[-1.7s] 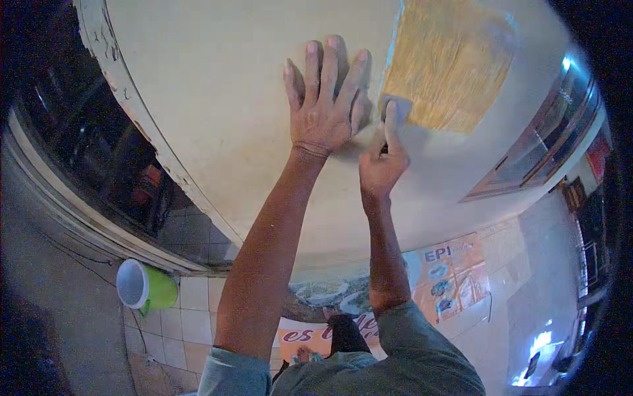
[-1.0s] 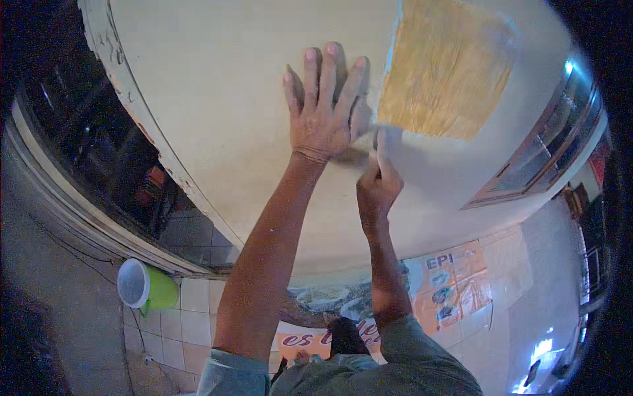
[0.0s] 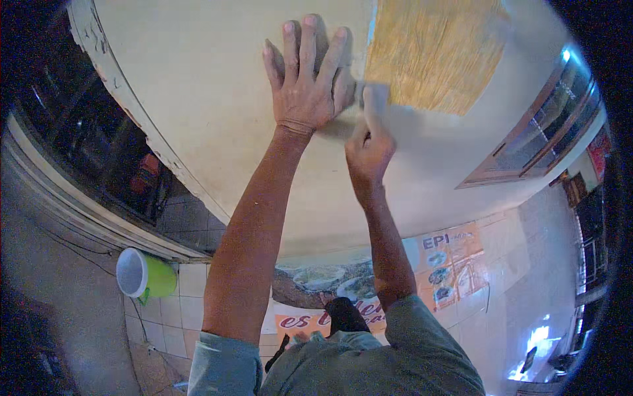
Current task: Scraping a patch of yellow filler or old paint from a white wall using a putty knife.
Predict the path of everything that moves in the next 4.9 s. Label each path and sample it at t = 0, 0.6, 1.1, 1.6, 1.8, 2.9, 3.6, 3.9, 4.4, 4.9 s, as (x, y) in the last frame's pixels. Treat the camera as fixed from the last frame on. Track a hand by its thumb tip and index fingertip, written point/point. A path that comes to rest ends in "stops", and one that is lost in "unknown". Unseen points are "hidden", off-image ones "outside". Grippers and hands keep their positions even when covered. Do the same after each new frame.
metal putty knife: (374, 107) (372, 115) (383, 67) (396, 54) (392, 73) (387, 88) (389, 66) (408, 6) (407, 17) (410, 23)
right hand: (363, 118)/(367, 90) (362, 129)/(366, 104) (371, 89)/(376, 62) (378, 76)/(385, 42) (382, 82)/(384, 55) (378, 99)/(379, 64) (377, 87)/(382, 50) (392, 38)/(393, 7) (392, 28)/outside (392, 31)/(396, 11)

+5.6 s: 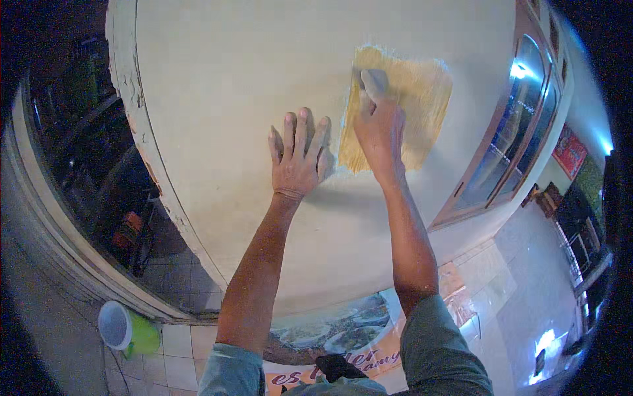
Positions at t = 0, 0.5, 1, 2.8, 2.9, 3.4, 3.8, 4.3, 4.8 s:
metal putty knife: (375, 87) (381, 74) (382, 64) (388, 65) (376, 81) (384, 62) (374, 72) (367, 93) (356, 141)
right hand: (365, 99)/(368, 87) (365, 91)/(371, 84) (373, 81)/(372, 60) (378, 77)/(380, 73) (362, 90)/(368, 89) (367, 86)/(374, 84) (360, 98)/(365, 93) (354, 118)/(357, 96) (349, 160)/(350, 132)

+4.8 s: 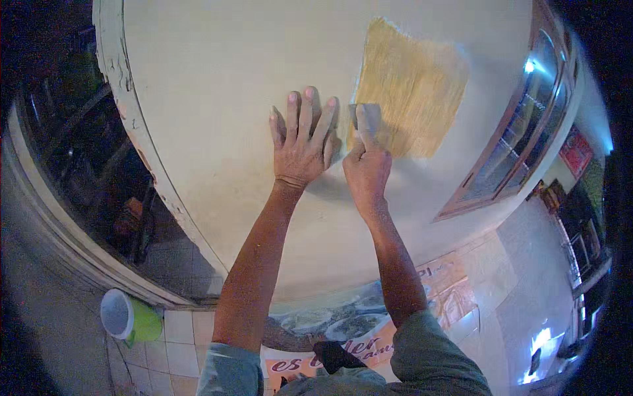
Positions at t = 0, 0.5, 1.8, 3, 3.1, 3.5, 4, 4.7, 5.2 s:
metal putty knife: (367, 125) (352, 143) (338, 173) (325, 173) (325, 169) (322, 176) (319, 190) (322, 182) (317, 193)
left hand: (331, 135)/(331, 102) (321, 152)/(320, 123) (339, 196)/(344, 211) (326, 190)/(331, 213) (325, 187)/(331, 210) (324, 193)/(330, 214) (323, 201)/(326, 219) (326, 198)/(327, 216) (322, 204)/(321, 220)
right hand: (359, 145)/(360, 115) (342, 164)/(346, 139) (346, 174)/(355, 178) unknown

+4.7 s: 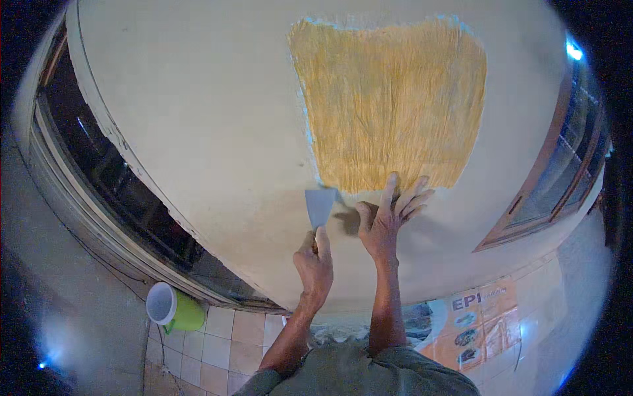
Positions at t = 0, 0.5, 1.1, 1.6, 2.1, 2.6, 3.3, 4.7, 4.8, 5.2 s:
metal putty knife: (319, 213) (315, 225) (317, 209) (306, 204) (304, 203) (307, 211) (310, 207) (339, 208) (339, 188) (357, 197)
left hand: (320, 232)/(324, 248) (317, 237)/(320, 251) (316, 228)/(320, 244) (308, 224)/(316, 243) (307, 223)/(316, 246) (308, 227)/(315, 251) (312, 223)/(318, 246) (338, 225)/(342, 244) (341, 212)/(345, 234) (353, 218)/(355, 241)

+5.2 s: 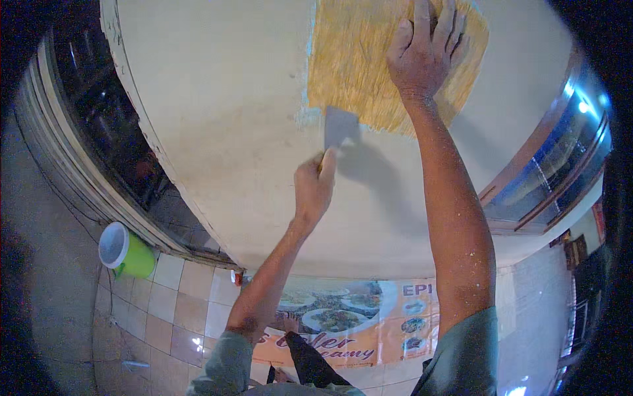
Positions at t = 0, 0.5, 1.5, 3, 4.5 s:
metal putty knife: (336, 135) (343, 131) (308, 118) (306, 117) (332, 108)
left hand: (328, 154)/(325, 180) (335, 154)/(331, 178) (304, 133)/(305, 163) (296, 142)/(311, 146) outside
right hand: (410, 18)/outside (411, 18)/outside (416, 20)/outside (290, 158)/(301, 124) (324, 138)/(325, 96)

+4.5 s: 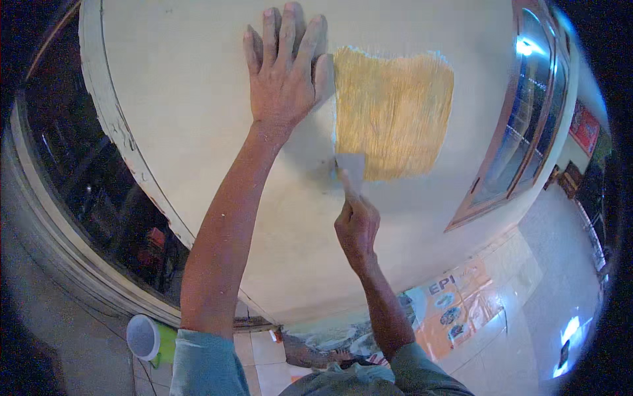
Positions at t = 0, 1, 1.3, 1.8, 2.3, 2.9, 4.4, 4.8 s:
metal putty knife: (352, 176) (355, 144) (359, 170) (359, 161) (359, 161) (355, 198) (347, 219) (391, 191)
right hand: (351, 201)/(345, 169) (357, 179)/(352, 141) (353, 197)/(351, 165) (355, 187)/(351, 148) (358, 184)/(351, 149) (356, 216)/(350, 191) (341, 236)/(338, 231) (372, 213)/(371, 206)

